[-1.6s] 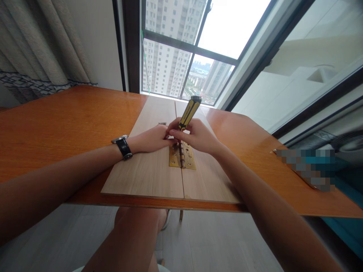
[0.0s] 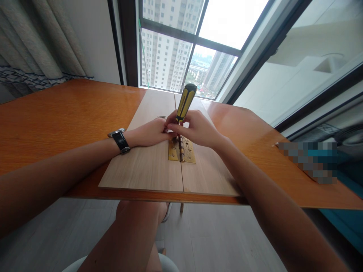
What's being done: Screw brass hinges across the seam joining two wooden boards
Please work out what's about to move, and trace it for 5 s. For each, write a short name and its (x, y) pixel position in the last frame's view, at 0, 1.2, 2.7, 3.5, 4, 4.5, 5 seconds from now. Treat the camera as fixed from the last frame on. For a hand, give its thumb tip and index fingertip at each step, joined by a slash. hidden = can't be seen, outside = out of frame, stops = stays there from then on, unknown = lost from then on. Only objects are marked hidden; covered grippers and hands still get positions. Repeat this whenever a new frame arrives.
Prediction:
yellow and black screwdriver: (182, 112) (181, 110) (181, 111) (180, 109) (183, 105) stops
right hand: (170, 127)/(165, 128) (170, 127)/(165, 127) (170, 127)/(166, 127) (171, 123)/(165, 108) (172, 120)/(176, 79) (176, 111)/(171, 107) (173, 116)/(179, 111)

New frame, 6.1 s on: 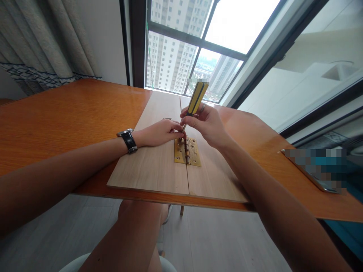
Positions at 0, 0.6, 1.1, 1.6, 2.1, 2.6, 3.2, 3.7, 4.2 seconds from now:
yellow and black screwdriver: (193, 107) (192, 107) (194, 106) (194, 107) (196, 108) (196, 111) (195, 114) (193, 114) (190, 115)
right hand: (181, 120)/(186, 117) (184, 120)/(183, 116) (189, 115)/(181, 113) (182, 120)/(183, 117) (185, 118)/(178, 118) (183, 121)/(175, 123) (178, 127)/(172, 127) (177, 131)/(172, 130) (177, 131)/(171, 130)

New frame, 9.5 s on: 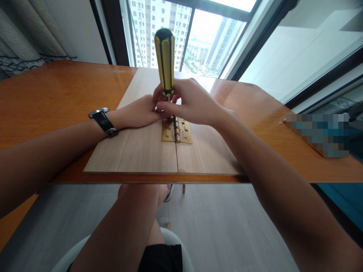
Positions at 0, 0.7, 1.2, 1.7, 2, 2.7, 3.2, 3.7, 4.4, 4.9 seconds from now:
yellow and black screwdriver: (167, 79) (166, 78) (165, 77) (166, 81) (166, 82) (171, 74) (171, 71) (174, 67) (172, 72) (176, 74)
left hand: (170, 116)/(171, 110) (172, 114)/(173, 110) (171, 115)/(171, 113) (170, 115)/(173, 110) (171, 116)/(171, 115) (171, 115)/(166, 118) (169, 116)/(173, 117) (159, 106)/(168, 112) (172, 110)/(172, 117) (145, 82)/(150, 92)
right hand: (160, 105)/(155, 102) (158, 105)/(155, 103) (157, 105)/(155, 102) (158, 104)/(153, 101) (160, 103)/(151, 100) (160, 94)/(157, 92) (164, 85)/(161, 82) (166, 79)/(168, 70) (172, 71)/(159, 80) (165, 87)/(169, 83)

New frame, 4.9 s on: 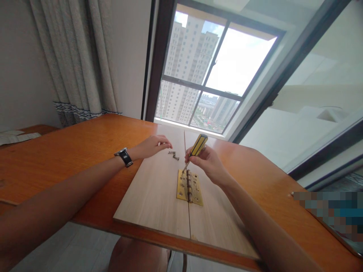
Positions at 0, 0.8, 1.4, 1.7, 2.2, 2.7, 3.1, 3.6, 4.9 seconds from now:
yellow and black screwdriver: (195, 152) (195, 150) (196, 150) (196, 148) (201, 146) (202, 145) (201, 146) stops
small metal screw: hidden (172, 154) (171, 158) (172, 159) (173, 158) (183, 172) (182, 174) stops
left hand: (171, 146)/(171, 151) (168, 152)/(170, 155) (167, 158)/(174, 159) (169, 159)/(173, 161) (172, 158)/(174, 162) (182, 172)/(183, 173) (182, 174)/(184, 176) (181, 175)/(185, 178) (182, 177)/(183, 179)
right hand: (187, 159)/(189, 154) (189, 156)/(188, 151) (191, 156)/(189, 148) (192, 154)/(190, 143) (199, 149)/(197, 141) (201, 149)/(197, 141) (201, 150)/(196, 142) stops

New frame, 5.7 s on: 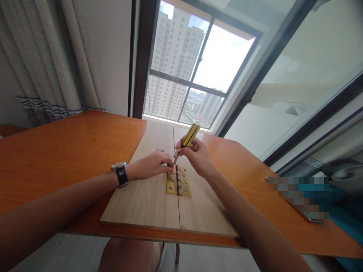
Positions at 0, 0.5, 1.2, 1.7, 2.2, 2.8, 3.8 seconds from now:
left hand: (175, 172)/(171, 175) (177, 168)/(169, 175) (178, 167)/(176, 167) (178, 164)/(173, 170) (178, 165)/(175, 170) stops
right hand: (182, 150)/(181, 143) (180, 150)/(177, 143) (182, 147)/(183, 143) (186, 141)/(178, 137) (184, 144)/(177, 140) (181, 149)/(178, 147) (186, 144)/(177, 141)

